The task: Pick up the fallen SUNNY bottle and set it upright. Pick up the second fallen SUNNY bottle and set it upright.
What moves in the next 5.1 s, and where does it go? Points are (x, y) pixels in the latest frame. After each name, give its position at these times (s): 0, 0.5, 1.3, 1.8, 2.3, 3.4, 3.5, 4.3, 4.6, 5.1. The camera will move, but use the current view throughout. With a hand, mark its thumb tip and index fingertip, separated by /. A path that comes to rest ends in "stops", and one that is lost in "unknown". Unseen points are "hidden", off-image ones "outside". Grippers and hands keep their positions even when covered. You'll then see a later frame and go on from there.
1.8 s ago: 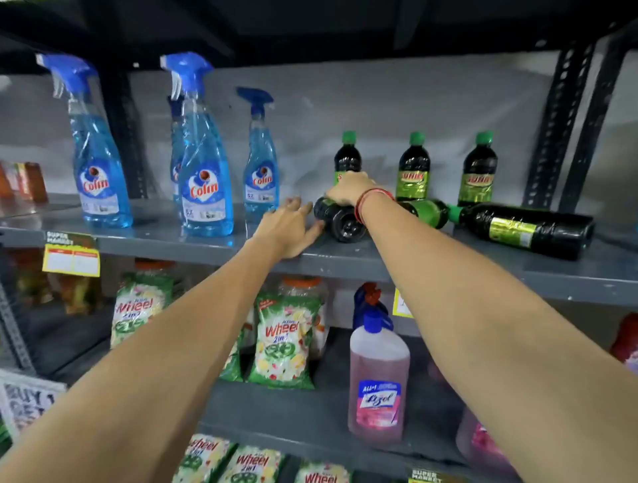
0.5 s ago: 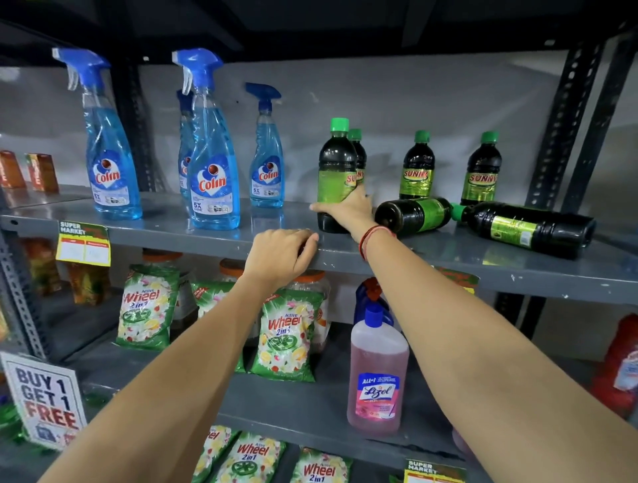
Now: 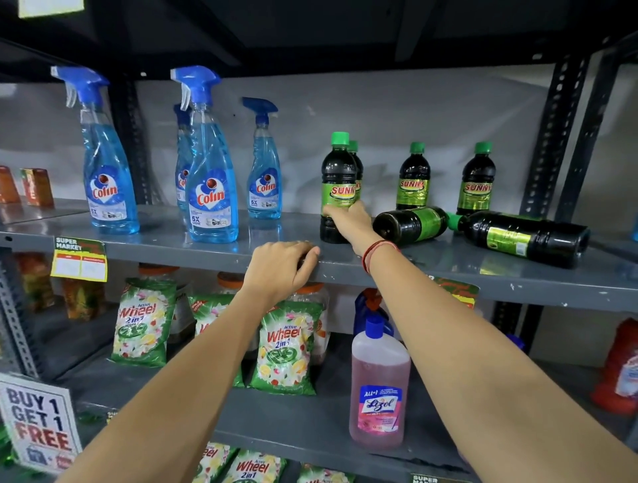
dark SUNNY bottle with green cap: (412, 225) (412, 225) (412, 225) (413, 227) (407, 226) (412, 192) (411, 192) (419, 193) (426, 197) (427, 196)
left hand: (316, 246)/(314, 247) (307, 245)/(307, 249) (304, 245)/(296, 260) (394, 246)/(389, 234) (394, 251)/(378, 272) (392, 249)/(378, 268) (393, 249)/(379, 267) (393, 250)/(380, 267) (389, 250)/(377, 275) (435, 243)/(424, 228)
right hand: (321, 209)/(343, 205) (313, 217)/(339, 206) (297, 220)/(327, 217) (407, 197)/(427, 214) (400, 202)/(442, 212) (391, 228)/(402, 215) (388, 226)/(407, 209) (395, 218)/(410, 205) (402, 227)/(418, 208) (473, 212)/(499, 198)

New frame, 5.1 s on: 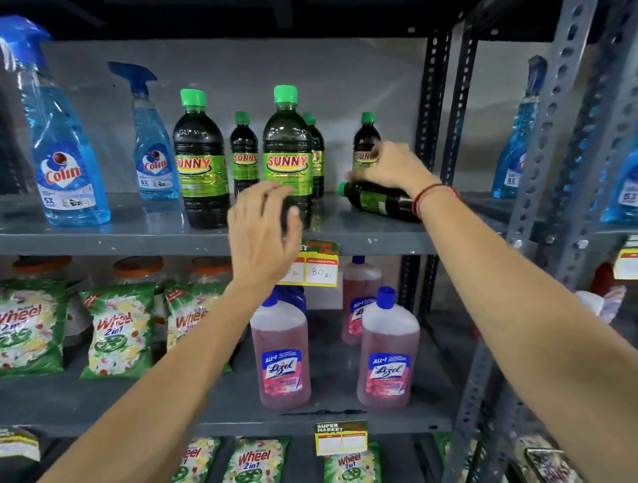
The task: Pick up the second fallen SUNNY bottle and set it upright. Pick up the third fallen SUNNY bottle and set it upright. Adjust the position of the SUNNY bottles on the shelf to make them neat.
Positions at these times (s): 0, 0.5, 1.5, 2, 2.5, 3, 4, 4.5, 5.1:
dark SUNNY bottle with green cap: (387, 199) (380, 172) (380, 159) (378, 158) (377, 160) (384, 160) (393, 163) stops
left hand: (291, 205)/(285, 192) (365, 215)/(345, 243) (364, 214)/(347, 240) (366, 213)/(349, 238) (366, 213)/(349, 240) (360, 218)/(346, 245) (395, 227)/(386, 204) (379, 206)/(365, 184) (288, 229)/(272, 175)
right hand: (342, 176)/(370, 163) (357, 176)/(380, 164) (365, 195)/(385, 175) (352, 187)/(378, 176) (352, 190)/(379, 173) (359, 192)/(374, 180) (402, 218)/(393, 200) (406, 191)/(424, 163) (266, 194)/(308, 146)

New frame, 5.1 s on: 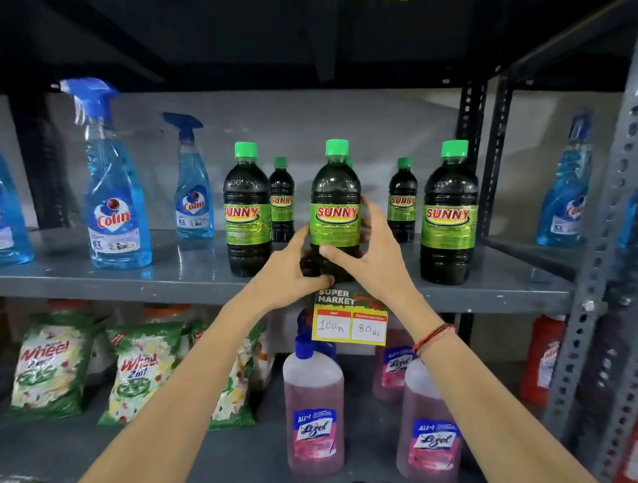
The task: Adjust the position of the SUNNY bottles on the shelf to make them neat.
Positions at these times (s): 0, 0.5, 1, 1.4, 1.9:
dark SUNNY bottle with green cap: (336, 211) (352, 214) stops
left hand: (334, 280)/(318, 223) (351, 277)/(332, 221) (323, 259)/(308, 217) (225, 249)/(209, 222) (252, 274)/(249, 252)
right hand: (316, 246)/(356, 196) (341, 249)/(367, 210) (350, 229)/(383, 197) (243, 234)/(276, 210) (242, 245)/(253, 237)

